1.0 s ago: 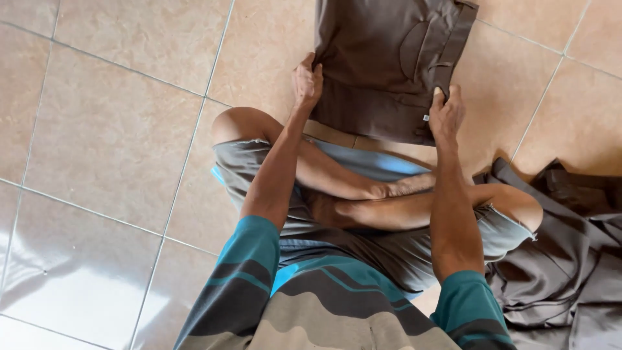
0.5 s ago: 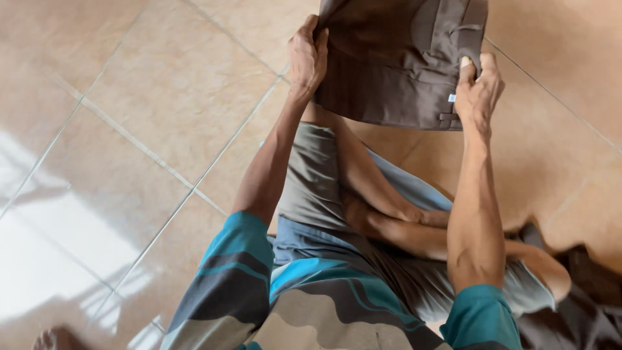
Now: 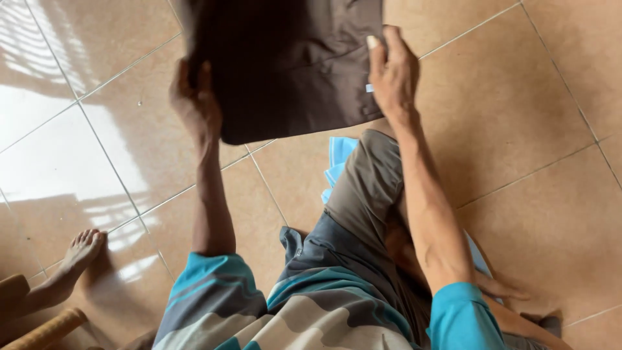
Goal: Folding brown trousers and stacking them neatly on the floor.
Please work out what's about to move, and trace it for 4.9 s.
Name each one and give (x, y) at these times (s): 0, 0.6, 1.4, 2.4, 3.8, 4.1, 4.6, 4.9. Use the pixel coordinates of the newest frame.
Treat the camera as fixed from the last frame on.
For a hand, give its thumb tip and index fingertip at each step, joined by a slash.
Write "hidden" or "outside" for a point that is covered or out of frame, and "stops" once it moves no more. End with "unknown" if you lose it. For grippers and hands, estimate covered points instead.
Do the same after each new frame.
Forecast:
folded brown trousers: (287, 60) (253, 95) (303, 115) stops
crumpled brown trousers: hidden hidden hidden outside outside (599, 252) (552, 228) (595, 235)
left hand: (205, 64)/(204, 75) (232, 155)/(222, 155) (431, 140)/(416, 108) outside outside (530, 127)/(523, 123) (499, 279)/(530, 243) (484, 210)/(504, 190)
right hand: (375, 40)/(381, 44) (314, 121)/(314, 96) (508, 192)/(541, 180) outside outside (530, 272)/(584, 258) outside (558, 257)/(574, 251)

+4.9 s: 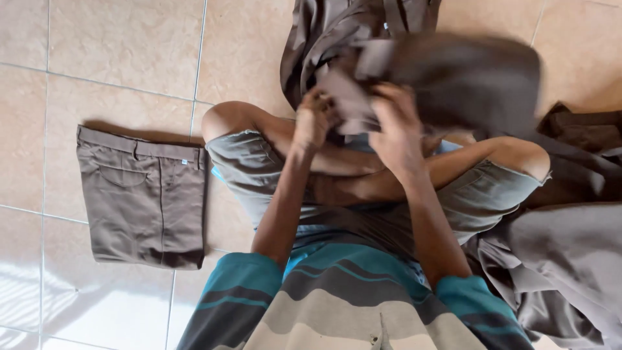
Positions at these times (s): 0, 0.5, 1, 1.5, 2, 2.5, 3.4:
crumpled brown trousers: (384, 68) (358, 63) (334, 61) (331, 65) (346, 69) (344, 71) (342, 64)
left hand: (338, 118)/(330, 91) (345, 118)/(356, 88) (277, 75)/(279, 40) (347, 111)/(340, 81) (326, 110)/(319, 83) (373, 86)/(375, 61) (389, 115)/(393, 65)
right hand: (372, 115)/(369, 102) (374, 63)/(394, 32) (344, 120)/(344, 127) (387, 85)/(391, 89) (406, 99)/(413, 97) (427, 79)/(438, 80) (399, 107)/(407, 122)

